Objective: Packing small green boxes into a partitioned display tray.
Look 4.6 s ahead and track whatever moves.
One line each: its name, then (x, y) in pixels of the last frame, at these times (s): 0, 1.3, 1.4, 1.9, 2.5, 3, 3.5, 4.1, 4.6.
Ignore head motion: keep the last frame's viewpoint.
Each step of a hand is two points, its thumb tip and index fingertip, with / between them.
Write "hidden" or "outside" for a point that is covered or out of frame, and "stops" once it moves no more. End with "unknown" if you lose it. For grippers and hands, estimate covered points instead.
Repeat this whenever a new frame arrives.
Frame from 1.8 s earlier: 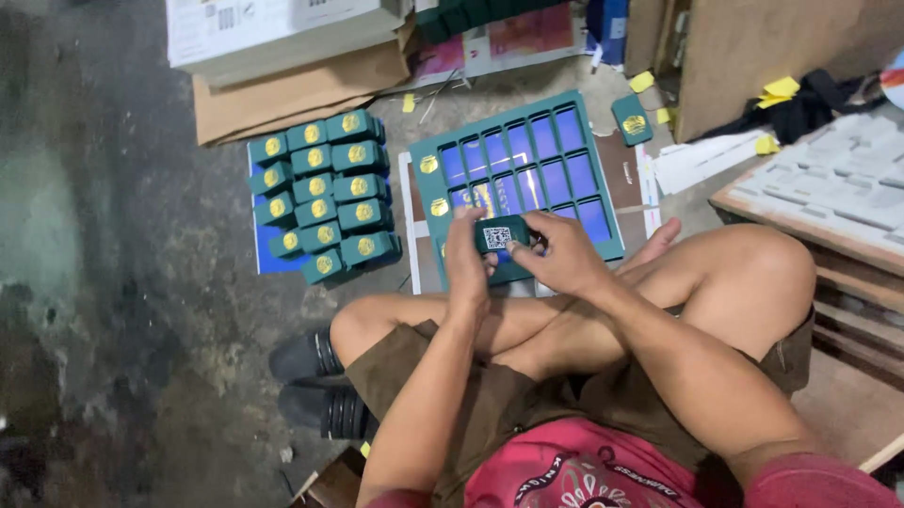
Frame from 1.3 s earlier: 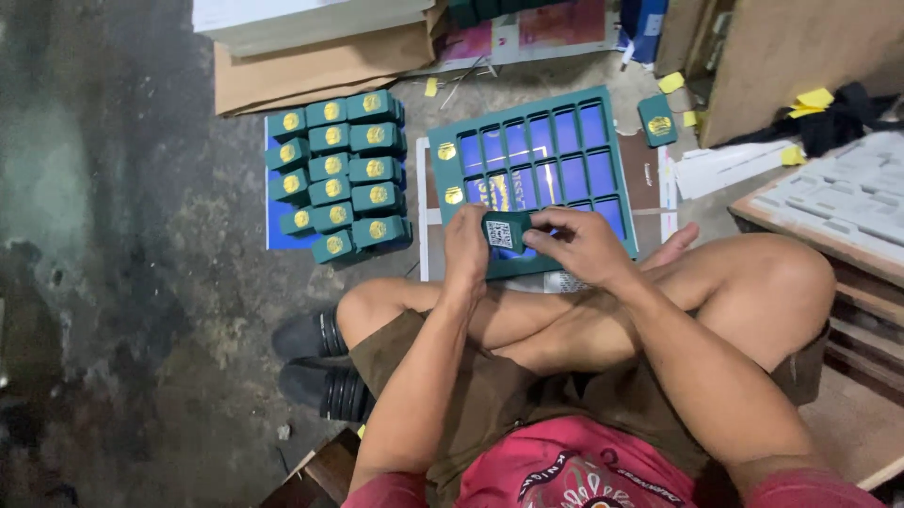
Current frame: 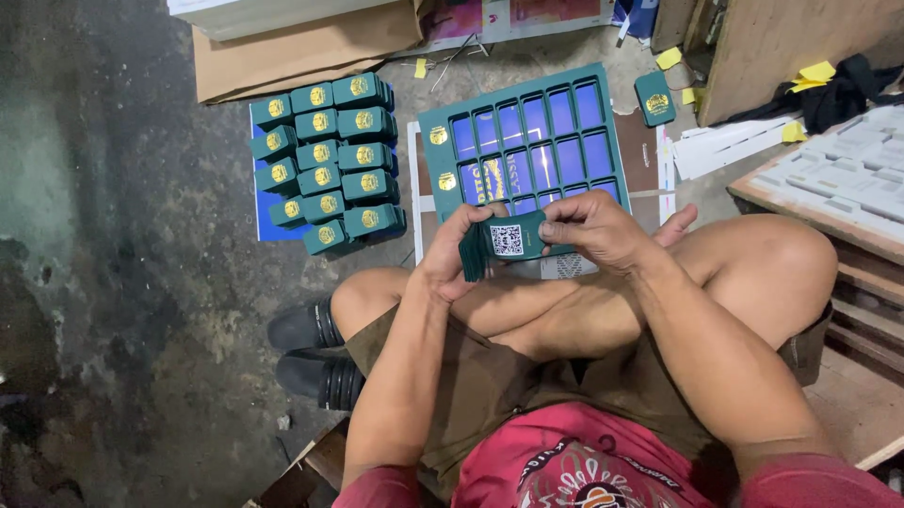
stack of green tags with gold logo: (500, 241) (498, 247) (496, 248) (494, 247) (493, 247) (493, 247) (515, 237) (507, 234) (301, 210)
left hand: (489, 206)/(497, 220) (490, 214)/(497, 226) (491, 213)/(495, 226) (489, 212)/(494, 227) (491, 212)/(490, 226) (490, 213)/(486, 226) (490, 195)/(495, 209) (488, 221)/(483, 220) (286, 222)/(275, 215)
right hand: (540, 230)/(544, 236) (543, 232)/(544, 242) (544, 232)/(543, 242) (543, 231)/(540, 243) (544, 233)/(533, 238) (546, 234)/(533, 238) (537, 213)/(518, 218) (510, 254)/(513, 226) (498, 248)/(483, 191)

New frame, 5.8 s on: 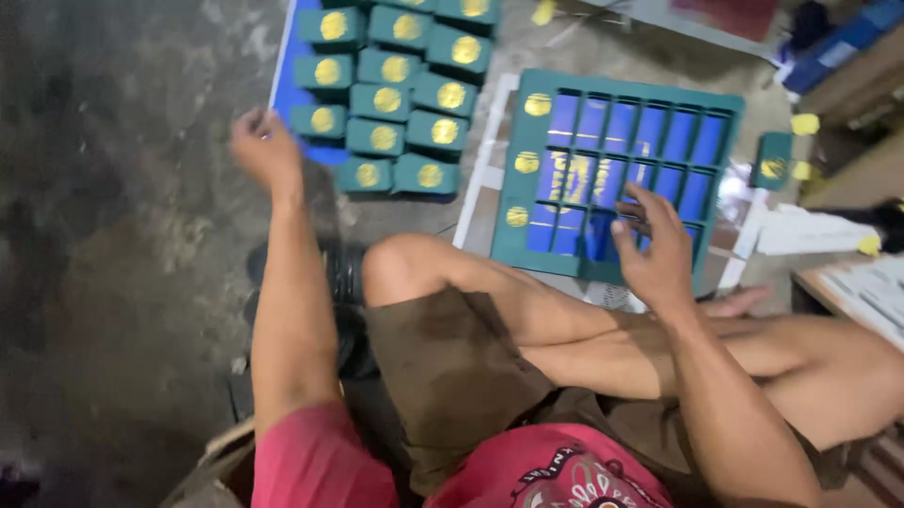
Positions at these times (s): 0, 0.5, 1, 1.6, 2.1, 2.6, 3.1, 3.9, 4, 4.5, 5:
left hand: (270, 115)/(261, 114) (542, 144)/(531, 136) (523, 122)/(515, 118) (532, 115)/(523, 114) (531, 109)/(526, 111) (529, 100)/(534, 109) (524, 102)/(528, 107) (528, 101)/(528, 109) (516, 105)/(510, 96) (554, 123)/(533, 104) (555, 123)/(551, 104)
right hand: (616, 224)/(627, 187) (610, 153)/(620, 127) (543, 116)/(546, 111) (548, 129)/(556, 100) (559, 94)/(563, 99) (555, 84)/(559, 90) (557, 89)/(553, 96) (564, 100)/(553, 98) (560, 103)/(551, 101) (559, 100)/(551, 100) (575, 86)/(561, 105)

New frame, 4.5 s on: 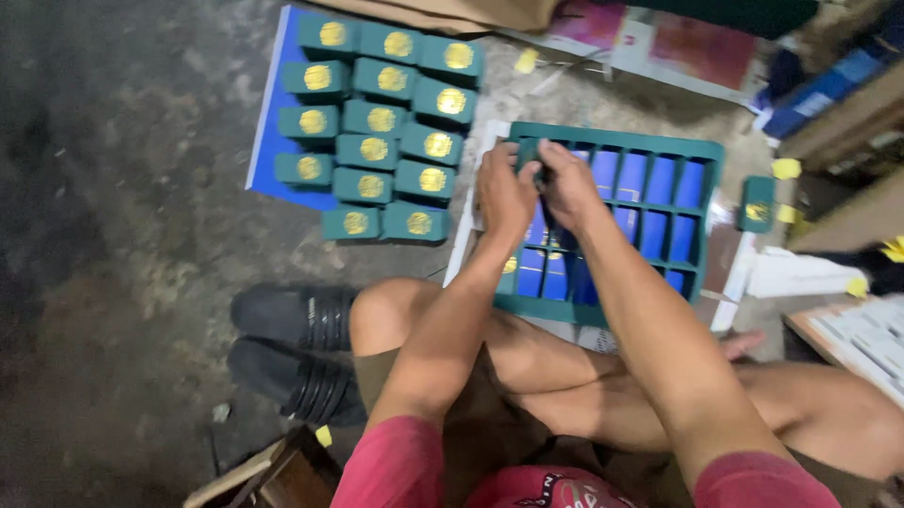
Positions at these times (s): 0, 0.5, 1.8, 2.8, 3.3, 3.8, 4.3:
stack of green tags with gold logo: (530, 158) (538, 161) (556, 133) (597, 322) (616, 355) (618, 394) (615, 395)
left hand: (538, 168)/(517, 150) (539, 167)/(534, 148) (525, 189)/(513, 147) (593, 275)/(585, 275) (604, 320)/(594, 337) (643, 368)/(641, 388) (637, 365)/(638, 378)
right hand: (542, 144)/(534, 143) (557, 130)/(544, 148) (585, 125)/(577, 117) (652, 365)/(646, 342) (669, 375)/(658, 376) (686, 401)/(682, 410) (685, 406)/(679, 413)

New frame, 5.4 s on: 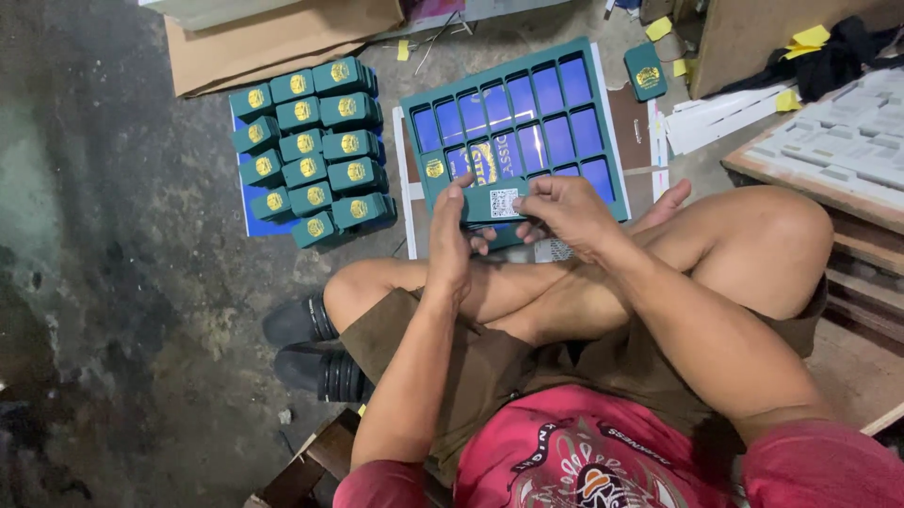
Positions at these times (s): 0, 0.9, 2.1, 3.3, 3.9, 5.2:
stack of green tags with gold logo: (494, 203) (486, 232) (475, 249) (495, 237) (509, 233) (300, 205)
left hand: (452, 189)/(468, 176) (462, 202)/(482, 202) (462, 219)/(482, 217) (463, 199)/(485, 214) (478, 206)/(485, 205) (283, 216)/(290, 216)
right hand: (517, 201)/(528, 212) (508, 233)/(497, 213) (535, 234)/(522, 225) (525, 235)/(513, 215) (515, 234)/(515, 221) (479, 221)/(469, 174)

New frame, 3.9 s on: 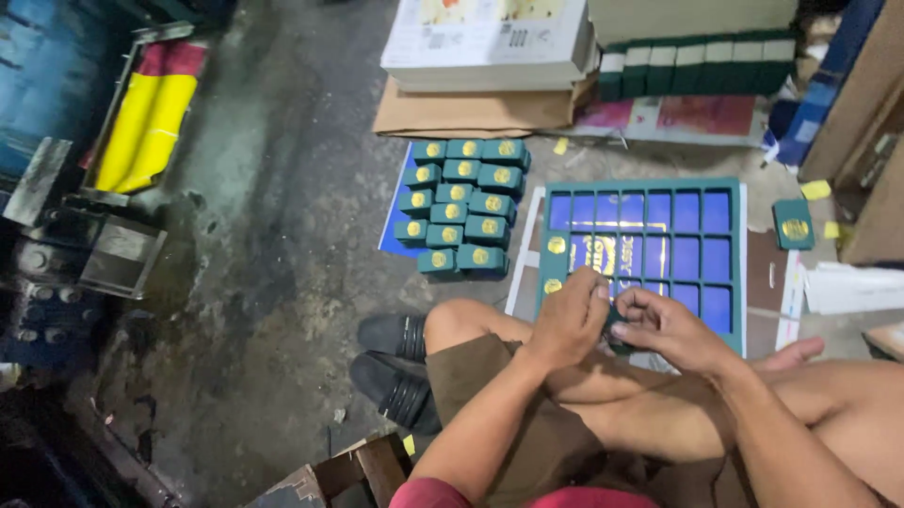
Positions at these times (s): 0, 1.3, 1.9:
stack of green tags with gold logo: (616, 325) (421, 238) (426, 240)
left hand: (601, 291)/(605, 292) (404, 243)/(409, 244) (412, 243)/(416, 242)
right hand: (618, 329)/(620, 317) (589, 305)/(593, 262) (603, 308)/(599, 264)

